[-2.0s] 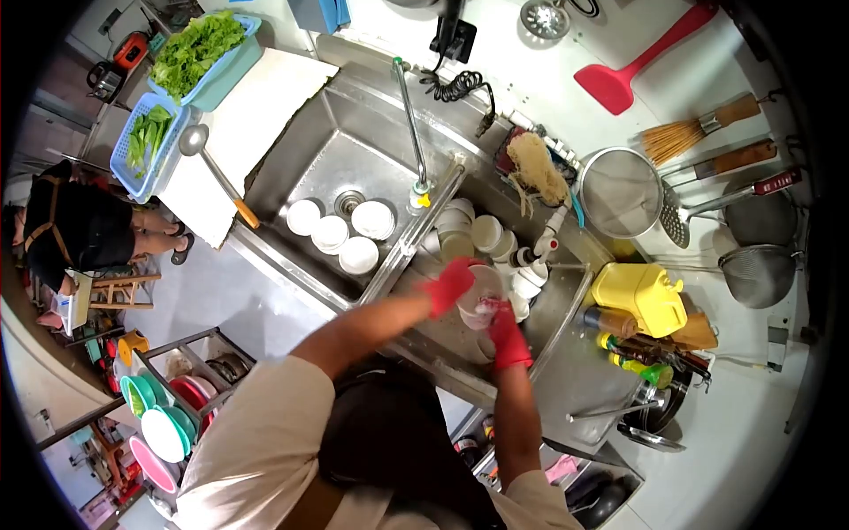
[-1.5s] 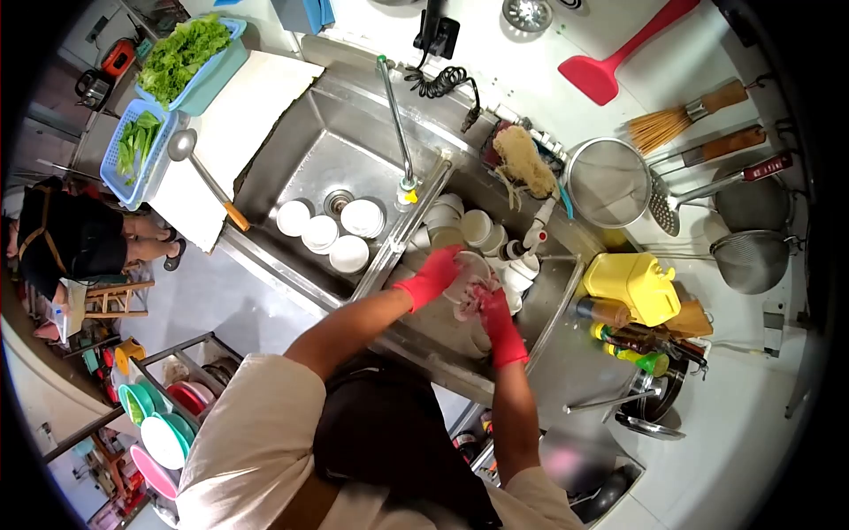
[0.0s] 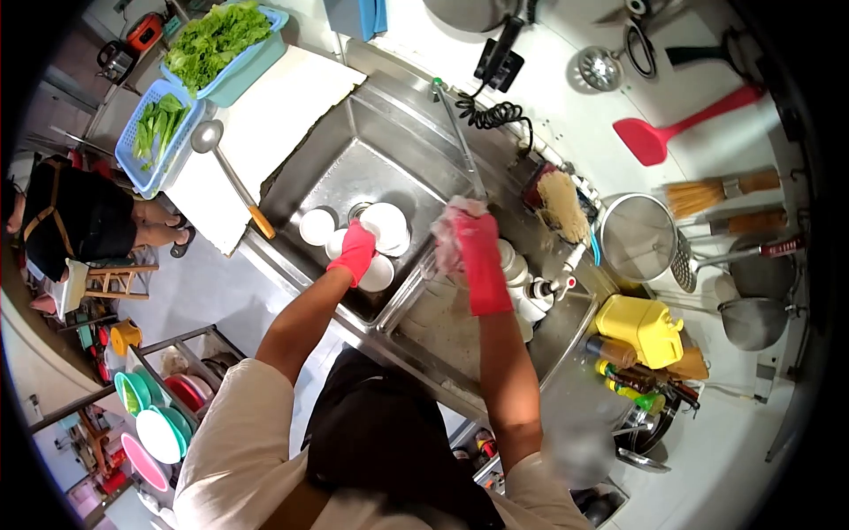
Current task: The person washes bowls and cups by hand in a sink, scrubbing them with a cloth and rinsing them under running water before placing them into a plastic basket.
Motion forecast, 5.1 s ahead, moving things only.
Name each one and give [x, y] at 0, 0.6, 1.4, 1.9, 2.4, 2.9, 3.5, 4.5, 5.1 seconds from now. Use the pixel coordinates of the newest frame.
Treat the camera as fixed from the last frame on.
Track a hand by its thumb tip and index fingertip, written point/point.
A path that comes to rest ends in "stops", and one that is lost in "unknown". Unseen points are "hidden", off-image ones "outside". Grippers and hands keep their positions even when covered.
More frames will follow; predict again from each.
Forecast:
pink dishcloth: [455, 228] [488, 340] [520, 375] [517, 334] [478, 304] [476, 308] [486, 307] [485, 345] [492, 338]
white bowl: [382, 227] [420, 215] stops
white bowl: [470, 269] [470, 269] [470, 262] [487, 274] [480, 316] [470, 322] [470, 337] [485, 327] [482, 309]
left hand: [368, 231]/[369, 226] [408, 208]/[406, 208] [473, 270]/[470, 269] [480, 269]/[479, 257] [487, 297]/[485, 300] [481, 299]/[479, 295] [480, 315]/[481, 308] [483, 313]/[496, 305] [481, 307]/[479, 297]
right hand: [455, 209]/[453, 211] [487, 333]/[490, 320] [521, 368]/[522, 358] [515, 333]/[522, 321] [474, 305]/[473, 303] [472, 309]/[476, 305] [479, 317]/[490, 299] [480, 341]/[476, 342] [498, 328]/[494, 322]

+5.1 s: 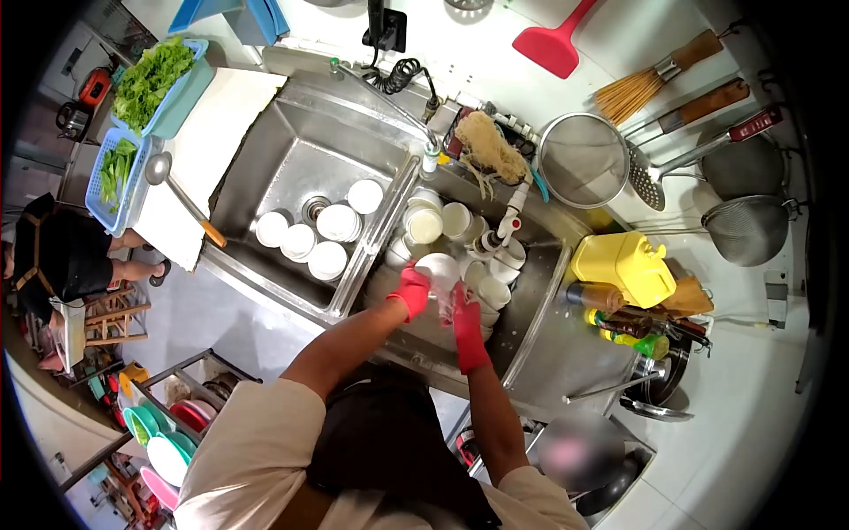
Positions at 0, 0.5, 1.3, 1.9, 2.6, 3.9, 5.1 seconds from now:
pink dishcloth: [451, 302] [461, 299] [450, 305] [458, 286] [471, 309] [496, 277] [447, 288]
white bowl: [436, 274] [447, 283] [443, 282] [359, 190] [365, 194] stops
white bowl: hidden hidden hidden hidden [426, 230] [456, 282] [430, 290]
left hand: [435, 272]/[432, 263] [442, 292]/[452, 298] [448, 291]/[451, 293] [345, 188]/[339, 186] [410, 191]/[416, 185] [447, 267]/[452, 266] [433, 268]/[431, 274]
right hand: [454, 291]/[451, 285] [470, 279]/[458, 270] [446, 289]/[442, 274] [474, 276]/[459, 264] [475, 302]/[469, 301] [490, 278]/[489, 274] [449, 293]/[446, 290]

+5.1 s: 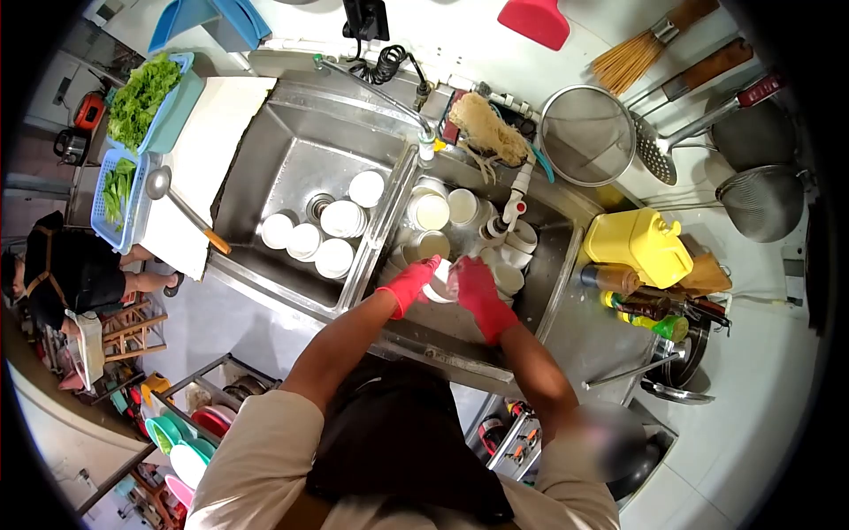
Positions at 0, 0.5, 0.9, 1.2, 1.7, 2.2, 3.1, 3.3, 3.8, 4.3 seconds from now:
pink dishcloth: [456, 278] [455, 265] [458, 288] [463, 291] [467, 286] [464, 276] [447, 278] [445, 276] [472, 305] [490, 302]
white bowl: [439, 281] [446, 291] [448, 276] [456, 274] [458, 272] [452, 273] [431, 265] [411, 236] [367, 184] [364, 186]
left hand: [439, 259]/[439, 265] [448, 272]/[452, 263] [421, 267]/[417, 259] [439, 267]/[440, 253] [453, 272]/[458, 251] [445, 260]/[442, 245] [431, 260]/[420, 253] [398, 219]/[386, 214] [358, 199]/[354, 193] [442, 223]/[443, 218]
right hand: [458, 283]/[456, 280] [446, 274]/[451, 262] [470, 280]/[465, 278] [462, 287]/[462, 286] [468, 285]/[473, 278] [461, 281]/[466, 268] [461, 274]/[457, 267] [455, 268]/[454, 257] [486, 296]/[483, 289] [500, 294]/[495, 288]

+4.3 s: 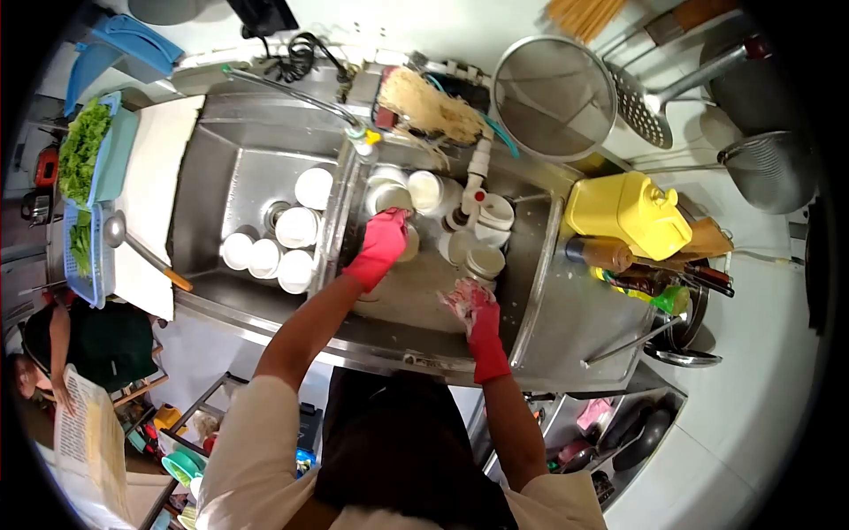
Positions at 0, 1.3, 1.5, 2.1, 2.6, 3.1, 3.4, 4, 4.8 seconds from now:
pink dishcloth: [464, 299] [433, 259] [420, 258] [405, 263] [435, 259] [432, 287] [440, 297] [440, 295] [420, 283]
white bowl: [401, 241] [405, 264] [404, 271] [405, 287] [404, 289] [413, 281] [422, 279] [421, 277] [410, 280]
left hand: [398, 219]/[399, 213] [386, 250]/[390, 249] [398, 256]/[403, 252] [392, 265]/[396, 270] [398, 273]/[397, 269] [400, 271]/[398, 262] [405, 271]/[414, 253] [408, 274]/[416, 254] [417, 283]/[414, 275]
right hand: [475, 290]/[468, 282] [430, 263]/[438, 240] [408, 270]/[428, 246] [405, 272]/[411, 266] [428, 252]/[425, 251] [422, 285]/[425, 257] [432, 283]/[431, 280] [425, 287]/[428, 272] [419, 265]/[421, 254]

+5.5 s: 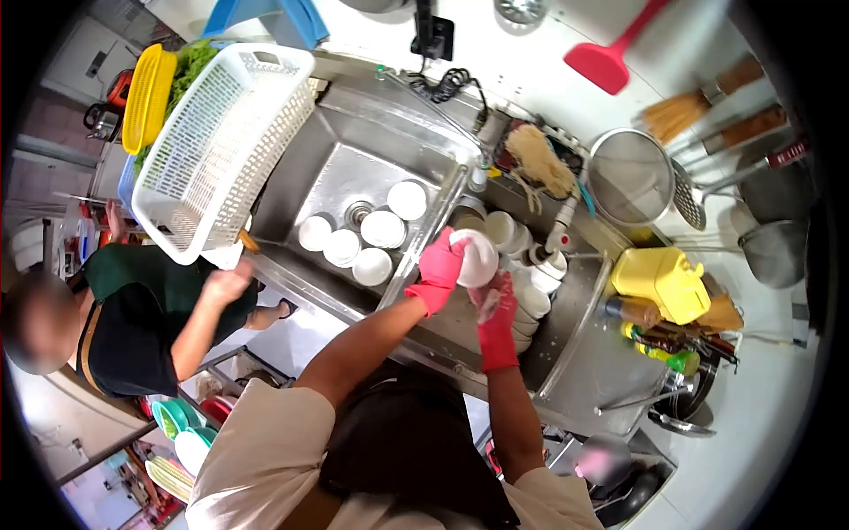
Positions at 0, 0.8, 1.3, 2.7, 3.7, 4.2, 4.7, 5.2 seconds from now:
pink dishcloth: [490, 299] [494, 324] [511, 330] [479, 290] [507, 275] [494, 289] [502, 298] [507, 294]
white bowl: [471, 257] [384, 176] stops
white bowl: [464, 265] [464, 265] [465, 267] [479, 302] [480, 300] [484, 312] [492, 288] [490, 298]
left hand: [461, 240]/[446, 233] [375, 191]/[375, 191] [461, 262]/[459, 256] [488, 280]/[483, 278] [478, 284]/[481, 277] [486, 286]/[489, 282] [484, 283]/[485, 265] [488, 285]/[501, 275]
right hand: [507, 281]/[496, 269] [507, 313]/[504, 310] [517, 325]/[520, 317] [473, 296]/[471, 295] [505, 282]/[510, 275] [489, 298]/[487, 296] [503, 288]/[503, 284] [502, 292]/[497, 290]

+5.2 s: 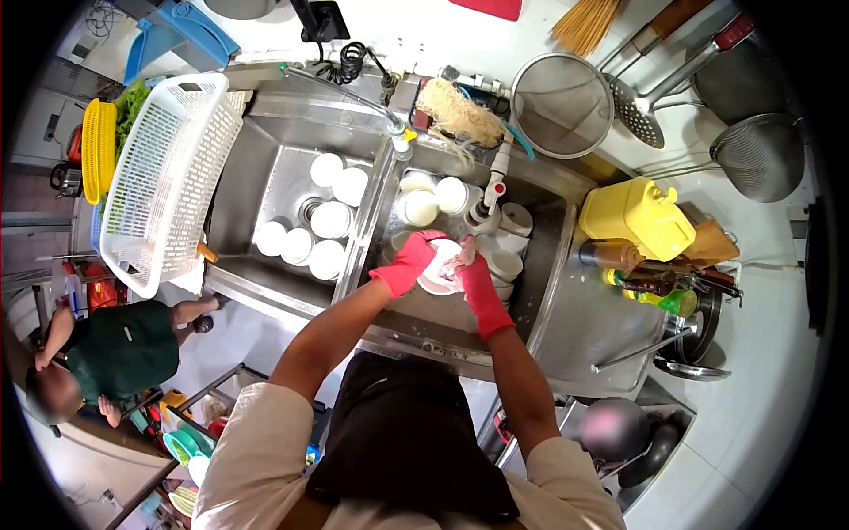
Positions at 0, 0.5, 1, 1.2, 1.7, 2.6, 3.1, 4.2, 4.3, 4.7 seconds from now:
pink dishcloth: [460, 260] [482, 274] [454, 254] [449, 250] [454, 272] [462, 282] [466, 276] [477, 299] [477, 297] [476, 307]
white bowl: [442, 268] [436, 256] [447, 282] [450, 278] [426, 262] [317, 175] [326, 169] [333, 167] stops
small white cup: [401, 242] [401, 242] [401, 242] [401, 242] [401, 242] [401, 242] [401, 242] [418, 241] [414, 241] hidden
left hand: [435, 254]/[447, 242] [430, 258]/[425, 248] [445, 281]/[449, 290] [439, 270]/[444, 280] [424, 251]/[418, 241] [312, 188]/[306, 183] [316, 178]/[316, 177] [414, 232]/[410, 229] [410, 234]/[404, 228] [421, 237]/[412, 232]
right hand: [454, 259]/[449, 258] [473, 277]/[488, 261] [455, 247]/[443, 242] [464, 242]/[450, 241] [442, 266]/[441, 251] [459, 276]/[459, 267] [466, 270]/[470, 260] [479, 299]/[483, 289] [477, 298]/[482, 287] [477, 306]/[481, 295]

